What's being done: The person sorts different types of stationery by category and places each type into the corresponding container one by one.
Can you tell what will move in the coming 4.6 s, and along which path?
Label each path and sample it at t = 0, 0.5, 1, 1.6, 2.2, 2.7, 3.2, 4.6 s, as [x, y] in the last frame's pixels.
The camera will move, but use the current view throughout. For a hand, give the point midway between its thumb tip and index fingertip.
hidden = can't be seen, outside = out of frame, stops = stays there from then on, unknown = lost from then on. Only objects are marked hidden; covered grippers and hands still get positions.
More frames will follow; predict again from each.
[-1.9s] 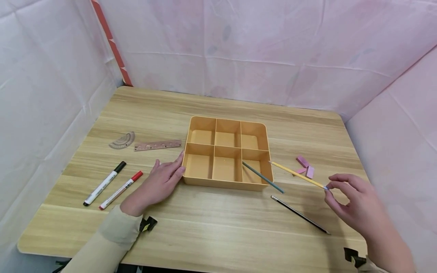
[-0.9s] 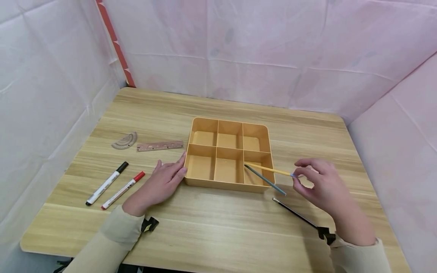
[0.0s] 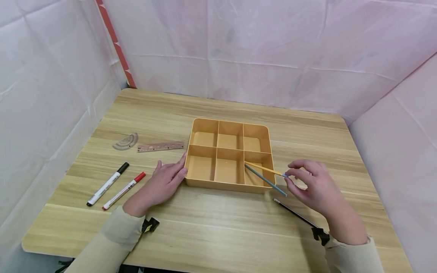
right hand: [295, 179] [300, 180] [314, 193] [334, 215] [341, 232] [346, 244] [346, 248] [336, 240]

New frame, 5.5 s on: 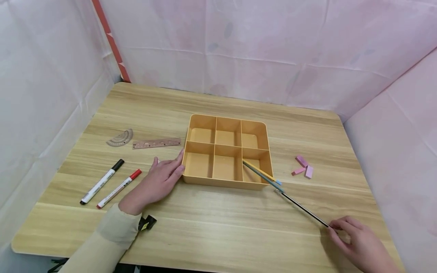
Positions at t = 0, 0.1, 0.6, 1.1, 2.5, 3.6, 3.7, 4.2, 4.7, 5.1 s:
black pencil: [306, 210] [308, 209] [316, 200] [312, 183] [277, 168] [270, 166] stops
right hand: [340, 233] [341, 232] [351, 223] [349, 203] [312, 177] [298, 173] [297, 173] [295, 174] [293, 176] [286, 179]

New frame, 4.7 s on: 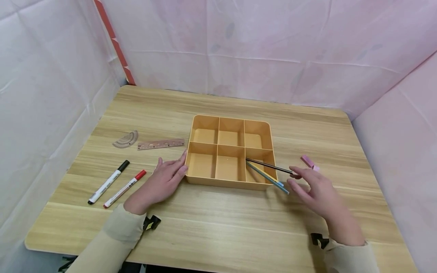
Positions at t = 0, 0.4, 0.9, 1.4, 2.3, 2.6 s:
right hand: [297, 176] [290, 179] [286, 179] [285, 174] [284, 175] unknown

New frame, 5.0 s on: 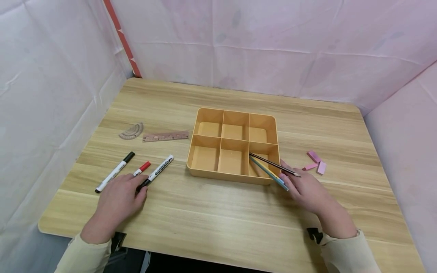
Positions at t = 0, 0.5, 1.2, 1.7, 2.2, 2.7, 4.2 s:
white marker with black cap: [155, 173] [154, 170] [157, 159] [171, 156] [198, 156] [214, 158] [227, 156]
left hand: [151, 185] [150, 181] [152, 172] [166, 169] [193, 171] [209, 172] [228, 163]

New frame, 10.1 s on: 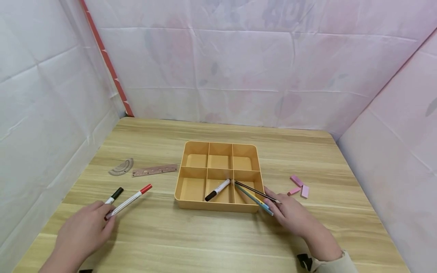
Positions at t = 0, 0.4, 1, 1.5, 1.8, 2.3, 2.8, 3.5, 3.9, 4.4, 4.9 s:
white marker with red cap: [129, 202] [145, 195] [162, 191] [183, 188] [196, 186] [204, 185] [212, 185] stops
left hand: [117, 217] [133, 210] [152, 203] [172, 197] [184, 196] [196, 193] [204, 194] [208, 194] [211, 194] [212, 195] unknown

